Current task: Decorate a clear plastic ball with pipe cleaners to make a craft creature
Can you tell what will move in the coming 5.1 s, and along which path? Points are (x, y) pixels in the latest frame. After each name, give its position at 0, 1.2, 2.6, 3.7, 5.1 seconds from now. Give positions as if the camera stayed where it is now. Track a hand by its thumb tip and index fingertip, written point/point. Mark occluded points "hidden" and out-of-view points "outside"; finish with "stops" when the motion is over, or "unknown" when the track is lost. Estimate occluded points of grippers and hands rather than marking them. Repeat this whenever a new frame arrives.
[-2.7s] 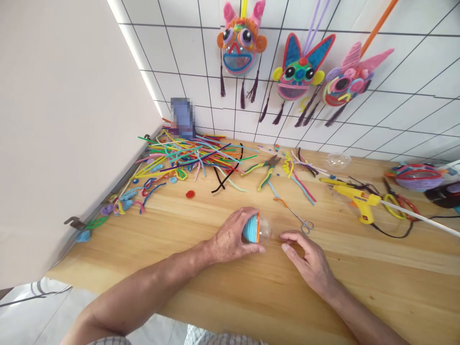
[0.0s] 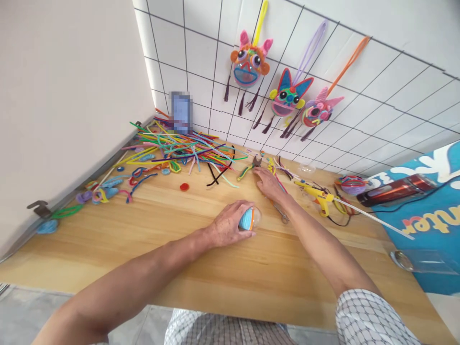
left hand: (252, 235)/(255, 205) (254, 237)/(256, 205) (249, 215)/(243, 201) (254, 232)/(251, 201) (250, 219)/(255, 203)
right hand: (260, 182)/(250, 172) (257, 178)/(248, 170) (256, 225)/(257, 209) (257, 225)/(261, 204) (256, 228)/(258, 203)

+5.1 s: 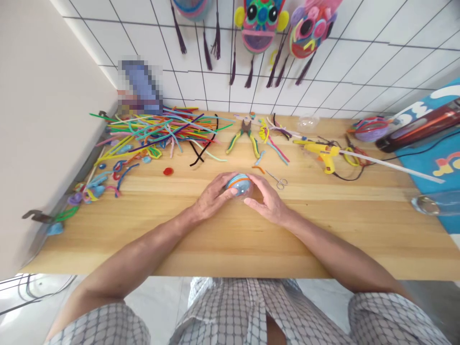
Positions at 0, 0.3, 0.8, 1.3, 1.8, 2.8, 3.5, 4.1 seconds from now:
left hand: (235, 192)/(241, 174) (243, 201)/(241, 174) (245, 203)/(244, 175) (244, 202)/(244, 174) (244, 206)/(237, 172) (239, 209)/(232, 172) (242, 210)/(236, 175) (239, 212)/(236, 176)
right hand: (245, 199)/(245, 174) (243, 200)/(244, 174) (238, 206)/(242, 175) (243, 193)/(241, 170) (239, 197)/(248, 164) (241, 197)/(240, 172) (250, 190)/(242, 174) (251, 190)/(247, 177)

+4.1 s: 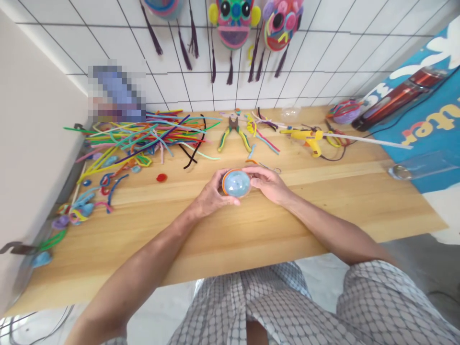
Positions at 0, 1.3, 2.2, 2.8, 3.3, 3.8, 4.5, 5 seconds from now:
clear plastic ball wrapped with blue and orange pipe cleaners: (236, 183) (236, 185) (239, 183) (233, 179) (233, 178) (234, 172) stops
left hand: (241, 206)/(232, 172) (242, 202)/(235, 173) (242, 200)/(236, 172) (240, 195)/(230, 169) (237, 191)/(231, 163) (255, 193)/(249, 183) (190, 204)/(189, 201) unknown
right hand: (249, 182)/(244, 171) (251, 174)/(258, 179) (251, 173)/(256, 182) (362, 107)/(368, 111) (400, 152)/(412, 151) (304, 176)/(307, 166) (305, 174)/(294, 166) (314, 161)/(309, 157)

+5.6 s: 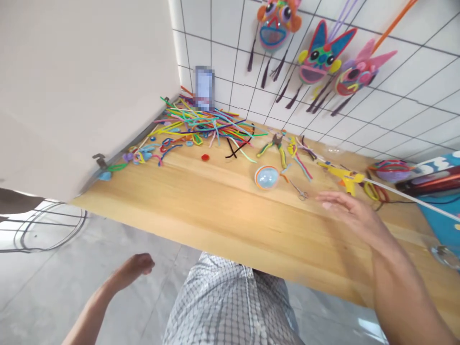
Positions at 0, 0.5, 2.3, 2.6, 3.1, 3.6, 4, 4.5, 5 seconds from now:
clear plastic ball wrapped with blue and orange pipe cleaners: (267, 176) (267, 176) (267, 176) (267, 176) (266, 178) (274, 162) (274, 161) stops
left hand: (168, 265)/(151, 275) (206, 181)/(207, 189) (130, 281)/(110, 296) (180, 256)/(176, 275) (266, 193)/(270, 166) (271, 173)/(277, 153) (272, 174)/(275, 147) (273, 171)/(272, 149) (273, 170)/(274, 149)
right hand: (321, 203)/(316, 198) (265, 209)/(261, 203) (280, 184)/(277, 181) (281, 179)/(282, 171) (286, 170)/(286, 165) (282, 171)/(284, 166) (282, 174)/(287, 162) stops

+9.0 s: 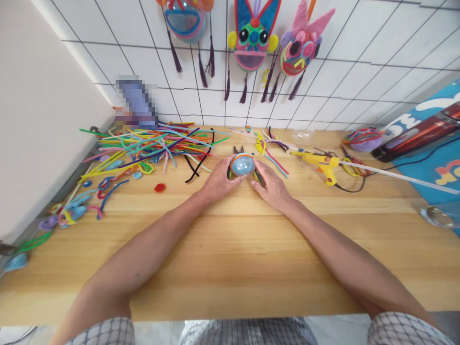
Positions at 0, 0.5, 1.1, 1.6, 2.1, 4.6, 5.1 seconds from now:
left hand: (243, 177)/(240, 157) (244, 178)/(238, 154) (244, 178)/(239, 154) (243, 178)/(241, 155) (244, 178)/(240, 155) (258, 260)/(235, 257) (218, 222)/(198, 237)
right hand: (252, 181)/(250, 158) (251, 183)/(253, 156) (253, 179)/(254, 162) (255, 181)/(255, 163) (256, 181)/(256, 163) (199, 293)/(176, 284) (201, 277)/(188, 264)

